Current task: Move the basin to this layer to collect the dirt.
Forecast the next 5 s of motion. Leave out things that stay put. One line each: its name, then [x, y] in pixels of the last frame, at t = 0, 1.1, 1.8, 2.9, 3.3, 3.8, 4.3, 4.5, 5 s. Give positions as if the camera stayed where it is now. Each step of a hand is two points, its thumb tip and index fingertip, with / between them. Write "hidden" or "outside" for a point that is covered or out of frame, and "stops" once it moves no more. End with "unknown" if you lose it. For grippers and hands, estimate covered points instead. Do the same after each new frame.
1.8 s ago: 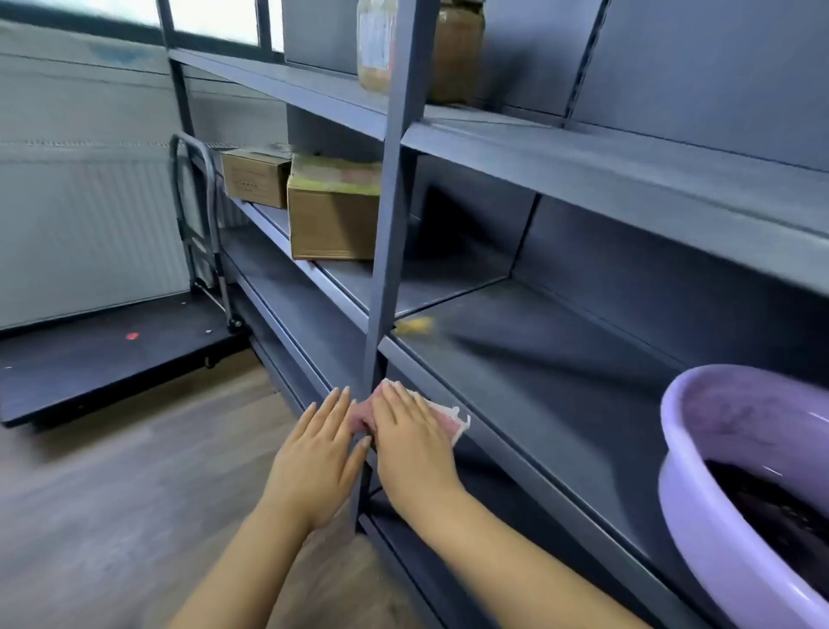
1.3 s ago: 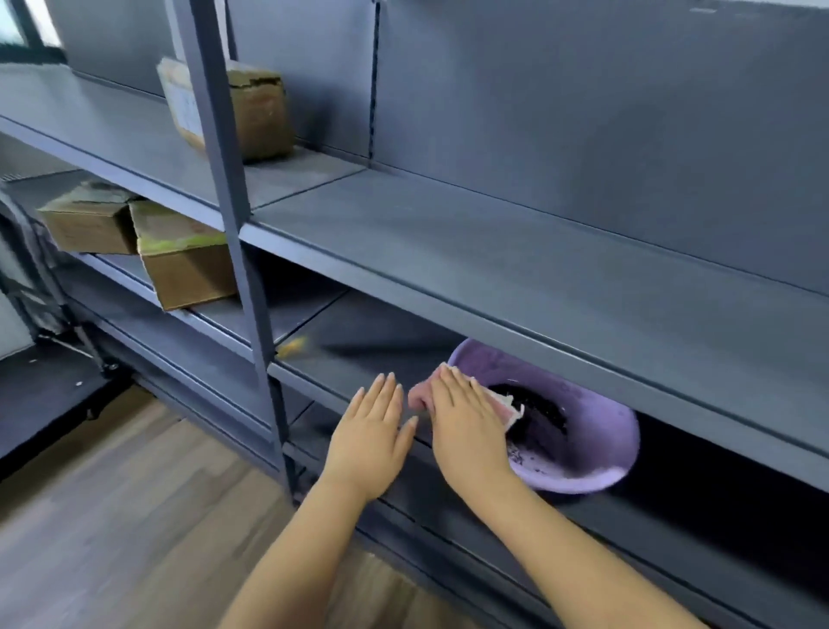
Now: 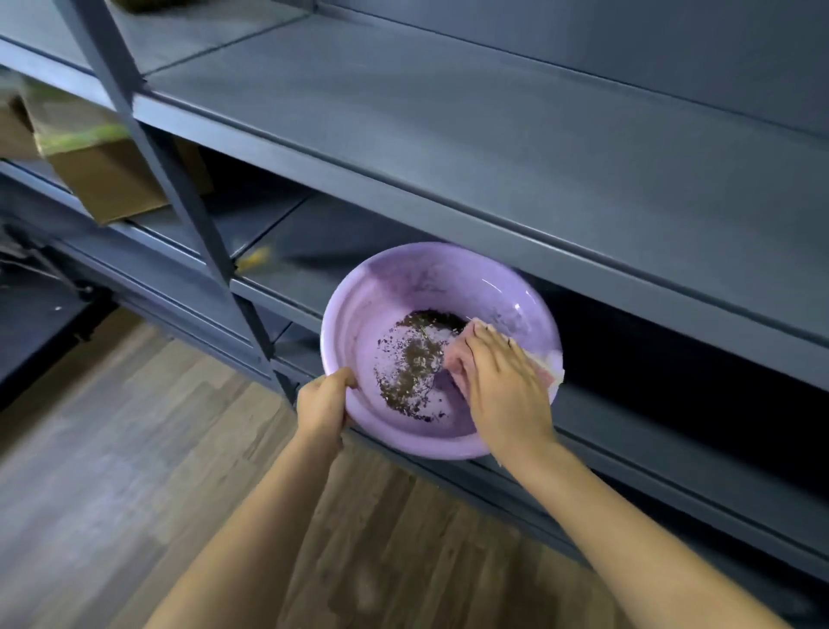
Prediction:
pink cleaning cloth: [499, 364] [401, 392] [325, 406] [387, 398] [331, 412] [292, 432] [278, 459] [281, 473] [325, 483]
purple plastic basin: [438, 350] [326, 475] [345, 428] [376, 425] [361, 425] [327, 429] [278, 462] [279, 466] [276, 444]
left hand: [354, 383]/[352, 388] [263, 497]/[262, 502] [282, 459]/[283, 458] [307, 450]/[311, 445] [301, 456]/[304, 452] [259, 474]/[263, 469] [226, 517]/[228, 515] [230, 525]/[231, 522] [265, 512]/[246, 494]
right hand: [464, 367]/[471, 342] [395, 378]/[396, 369] [319, 389]/[313, 383] [385, 388]/[380, 378] [331, 401]/[318, 395] [288, 428]/[278, 418] [266, 463]/[262, 458] [270, 476]/[268, 471] [318, 475]/[311, 472]

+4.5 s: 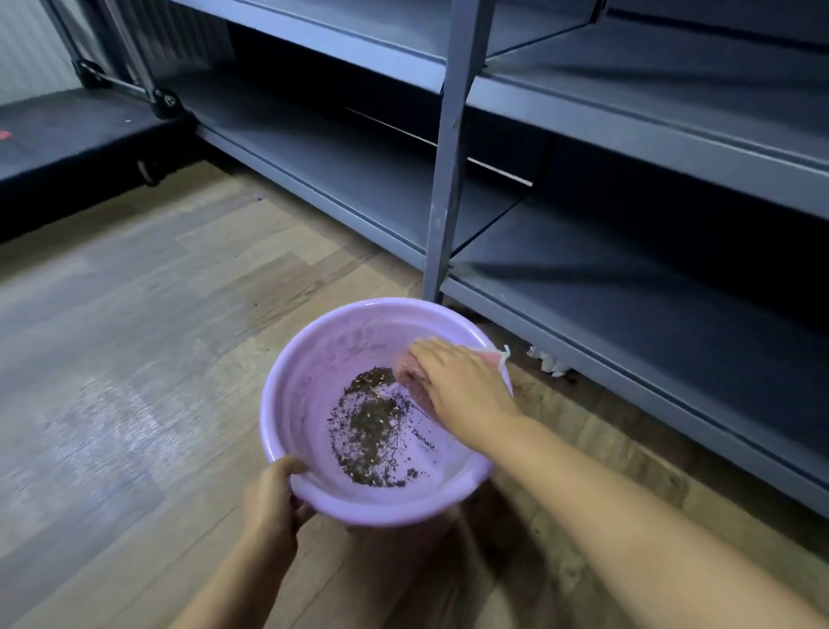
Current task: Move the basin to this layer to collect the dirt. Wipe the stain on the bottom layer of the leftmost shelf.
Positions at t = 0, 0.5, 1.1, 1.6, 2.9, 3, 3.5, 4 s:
pink cleaning cloth: [440, 376] [554, 419] outside outside outside outside outside outside
purple plastic basin: [385, 410] [385, 372] [385, 372] hidden hidden hidden hidden hidden
left hand: [305, 473]/[308, 467] [406, 449]/[358, 403] outside outside outside outside outside outside
right hand: [415, 375]/[410, 364] [540, 394]/[518, 385] outside outside outside outside outside outside

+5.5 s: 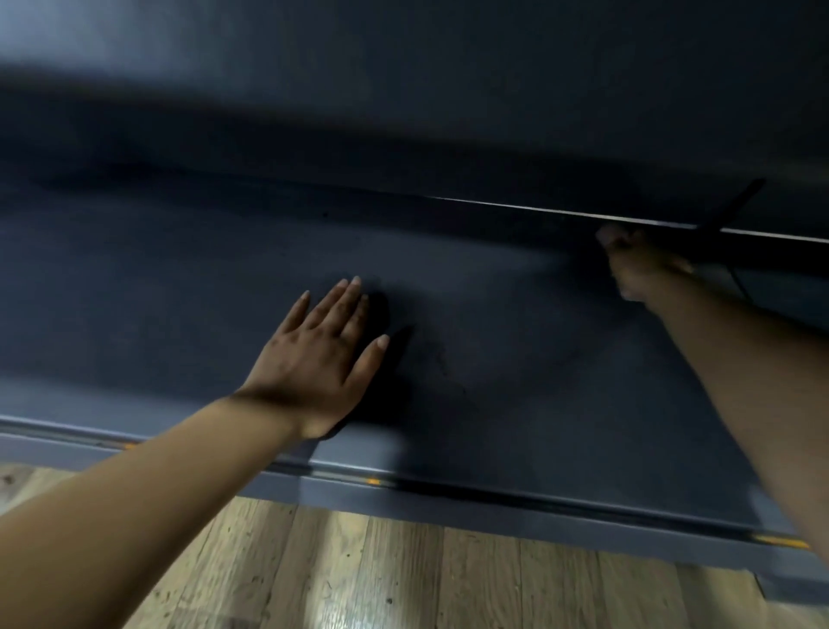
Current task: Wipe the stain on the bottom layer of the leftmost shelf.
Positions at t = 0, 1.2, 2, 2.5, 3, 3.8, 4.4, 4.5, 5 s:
pink cleaning cloth: [624, 249] [359, 320] [310, 336] [338, 334] [447, 285] [461, 237] [417, 219] [401, 213] [173, 256]
left hand: [379, 337]/[370, 276] [141, 410]/[221, 322] [162, 380]/[176, 359] [176, 388]/[183, 339] [166, 368]/[172, 330] [63, 362]/[120, 293] [28, 348]/[93, 290] [22, 347]/[92, 293] [40, 353]/[88, 287]
right hand: [604, 240]/[601, 235] [344, 311]/[325, 312] [284, 326]/[285, 301] [305, 317]/[336, 288] [418, 272]/[452, 258] [431, 227]/[461, 228] [382, 202]/[413, 194] [371, 195]/[395, 186] [145, 261]/[140, 250]

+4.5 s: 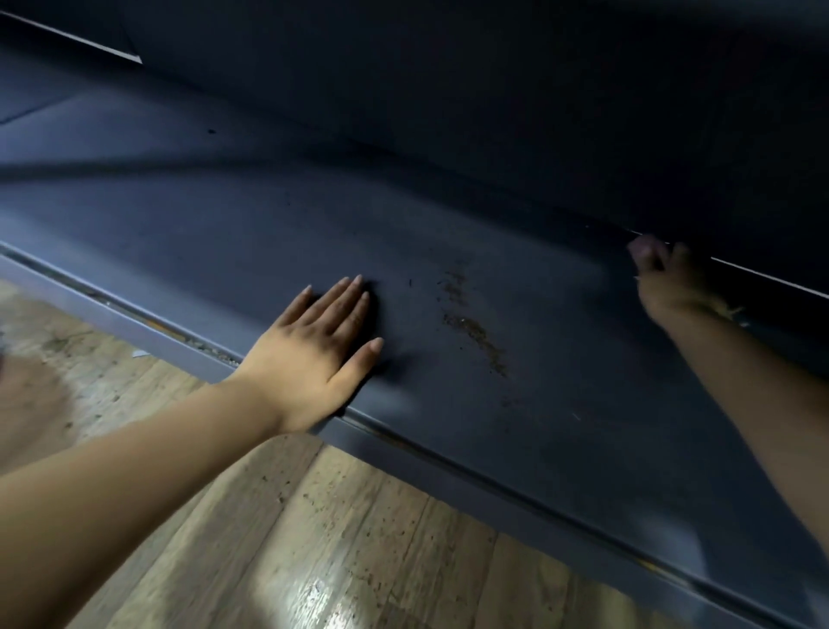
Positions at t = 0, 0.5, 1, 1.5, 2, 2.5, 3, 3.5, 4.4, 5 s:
pink cleaning cloth: [661, 262] [427, 254] [469, 201] [544, 298] [454, 293] [497, 348] [415, 295] [302, 243] [433, 194] [271, 212]
left hand: [375, 340]/[368, 278] [373, 343]/[371, 273] [348, 327]/[338, 289] [310, 318]/[315, 268] [271, 343]/[326, 277] [240, 310]/[286, 256] [204, 301]/[259, 248] [195, 292]/[216, 270] [166, 259]/[199, 215] [166, 259]/[199, 213]
right hand: [639, 238]/[654, 230] [406, 255]/[394, 240] [451, 193]/[450, 203] [531, 265]/[516, 263] [440, 272]/[432, 276] [471, 323]/[503, 300] [387, 281]/[424, 256] [278, 227]/[287, 220] [413, 181]/[430, 183] [256, 209]/[242, 197]

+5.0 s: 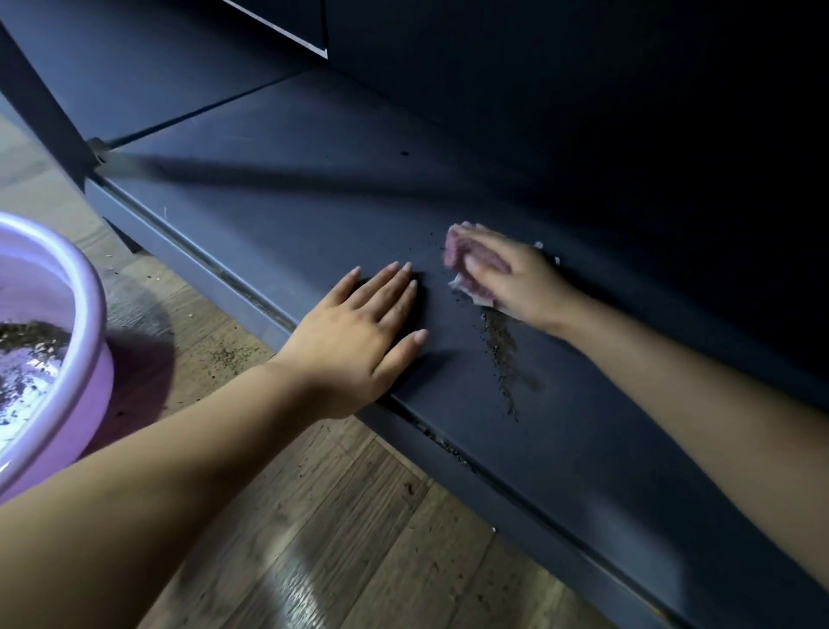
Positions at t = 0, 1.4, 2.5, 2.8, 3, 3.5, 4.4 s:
pink cleaning cloth: [477, 263] [468, 286] [391, 194] [490, 178] [450, 156] [399, 136] [300, 113]
left hand: [420, 332]/[420, 261] [289, 287]/[325, 231] [296, 253]/[299, 223] [258, 209]/[253, 184] [244, 210]/[244, 188] [209, 188]/[215, 176] [198, 182]/[206, 178]
right hand: [464, 259]/[446, 239] [470, 257]/[493, 258] [367, 192]/[375, 176] [477, 160]/[479, 172] [428, 149]/[447, 160] [396, 120]/[380, 119] [285, 125]/[277, 122]

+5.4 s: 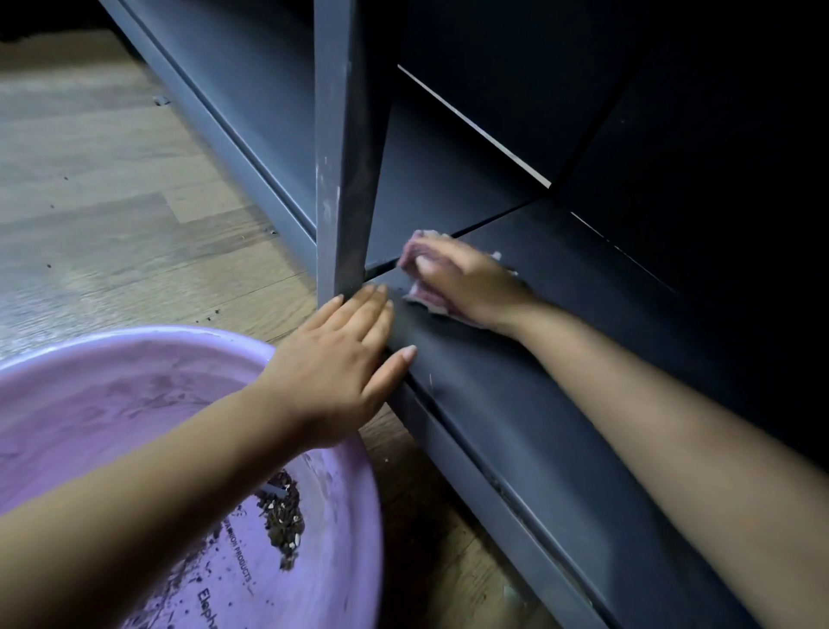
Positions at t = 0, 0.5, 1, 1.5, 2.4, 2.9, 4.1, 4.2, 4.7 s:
pink cleaning cloth: [434, 271] [470, 325] [532, 403] [583, 309] [704, 392] [803, 550] [718, 488] [671, 459] [526, 376]
left hand: [411, 336]/[373, 320] [399, 363]/[369, 316] [392, 391]/[383, 316] [497, 442]/[468, 337] [535, 449]/[490, 357] [553, 469]/[526, 367] [518, 469]/[505, 366] [516, 462]/[498, 364] [510, 493]/[463, 370]
right hand: [413, 260]/[396, 254] [455, 303]/[431, 297] [501, 429]/[483, 371] [568, 317]/[544, 313] [688, 398]/[680, 371] [778, 510]/[769, 515] [722, 459]/[706, 448] [660, 434]/[650, 427] [514, 364]/[494, 364]

